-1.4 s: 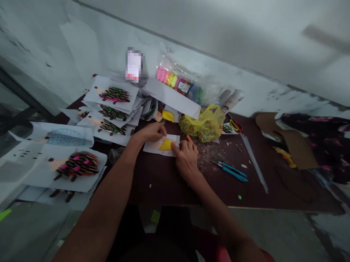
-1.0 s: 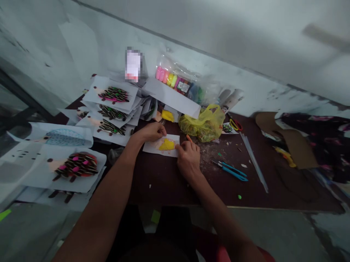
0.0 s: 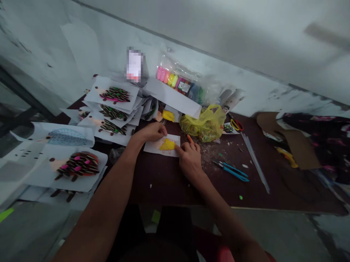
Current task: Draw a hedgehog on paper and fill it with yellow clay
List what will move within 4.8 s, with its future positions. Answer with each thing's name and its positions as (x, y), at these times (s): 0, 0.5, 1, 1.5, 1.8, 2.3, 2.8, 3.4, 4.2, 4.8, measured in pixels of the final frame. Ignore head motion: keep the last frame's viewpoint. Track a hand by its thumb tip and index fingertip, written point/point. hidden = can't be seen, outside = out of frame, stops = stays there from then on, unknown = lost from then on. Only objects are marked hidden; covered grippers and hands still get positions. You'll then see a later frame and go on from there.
right hand: (180, 151)/(175, 146) (176, 148)/(170, 143) (179, 148)/(174, 142) (180, 146)/(175, 143) (175, 147)/(168, 141) (176, 146)/(171, 140) (180, 145)/(174, 139) (172, 144)/(167, 141) (171, 146)/(166, 141) (166, 144)/(163, 141)

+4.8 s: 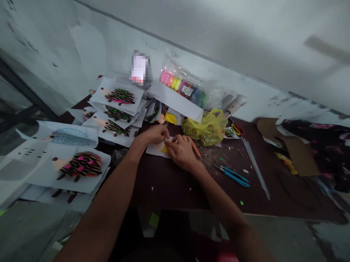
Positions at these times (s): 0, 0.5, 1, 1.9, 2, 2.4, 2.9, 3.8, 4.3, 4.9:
right hand: (168, 146)/(164, 143) (169, 147)/(166, 144) (170, 144)/(164, 140) (168, 146)/(163, 143) (167, 147)/(163, 142) (170, 146)/(167, 143) (171, 149)/(168, 148) (164, 153)/(163, 154) (166, 155)/(163, 152) (165, 154)/(161, 151)

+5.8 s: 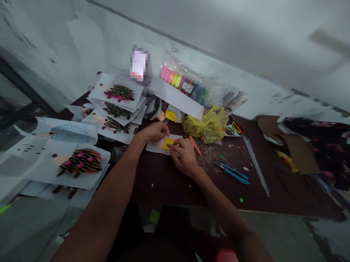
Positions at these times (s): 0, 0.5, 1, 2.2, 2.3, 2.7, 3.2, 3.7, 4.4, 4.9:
right hand: (170, 150)/(165, 147) (172, 151)/(170, 150) (173, 152)/(169, 151) (177, 149)/(170, 147) (178, 149)/(169, 145) (177, 147)/(169, 142) (180, 144)/(173, 139) (178, 145)/(171, 138) (181, 145)/(172, 141) (180, 145)/(171, 138)

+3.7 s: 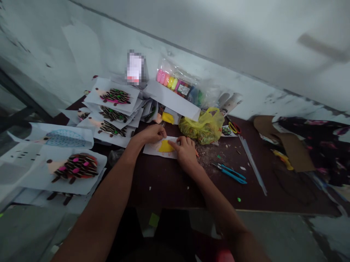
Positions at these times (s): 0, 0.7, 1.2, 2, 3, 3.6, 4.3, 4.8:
right hand: (176, 147)/(168, 140) (178, 147)/(170, 143) (178, 146)/(168, 140) (172, 149)/(163, 145) (172, 146)/(161, 141) (168, 147)/(163, 146) (171, 146)/(161, 143) (172, 144)/(162, 144)

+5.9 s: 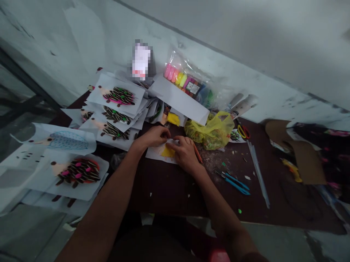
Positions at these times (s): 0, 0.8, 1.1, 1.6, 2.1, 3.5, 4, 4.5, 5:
right hand: (175, 149)/(165, 145) (174, 150)/(165, 148) (173, 152)/(164, 150) (177, 151)/(166, 149) (174, 151)/(165, 148) (173, 156)/(168, 150) (174, 152)/(165, 145) (177, 147)/(166, 144) (179, 150)/(168, 145)

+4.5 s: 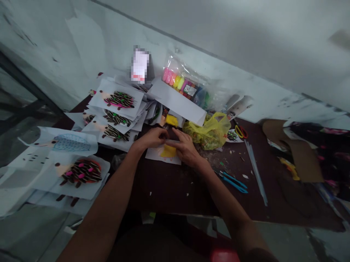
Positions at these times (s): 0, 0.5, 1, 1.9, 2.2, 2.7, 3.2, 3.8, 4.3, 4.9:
small plastic packet of yellow clay: (172, 120) (172, 120) (172, 120) (172, 120) (172, 120) (172, 120) (171, 118) (171, 132) (171, 134) (172, 137)
left hand: (163, 140)/(168, 140) (163, 140)/(168, 140) (163, 141)/(167, 140) (163, 141)/(167, 140) (164, 141)/(167, 140) (165, 128)/(169, 128) (167, 123)/(166, 121) (175, 131)/(174, 127) (175, 134)/(175, 129) (176, 137)/(176, 134)
right hand: (176, 148)/(165, 144) (177, 151)/(167, 146) (180, 152)/(169, 147) (181, 154)/(170, 146) (183, 159)/(171, 152) (179, 132)/(176, 130) (174, 124)/(174, 119) (180, 132)/(177, 135) (180, 135)/(178, 137) (180, 134)/(178, 140)

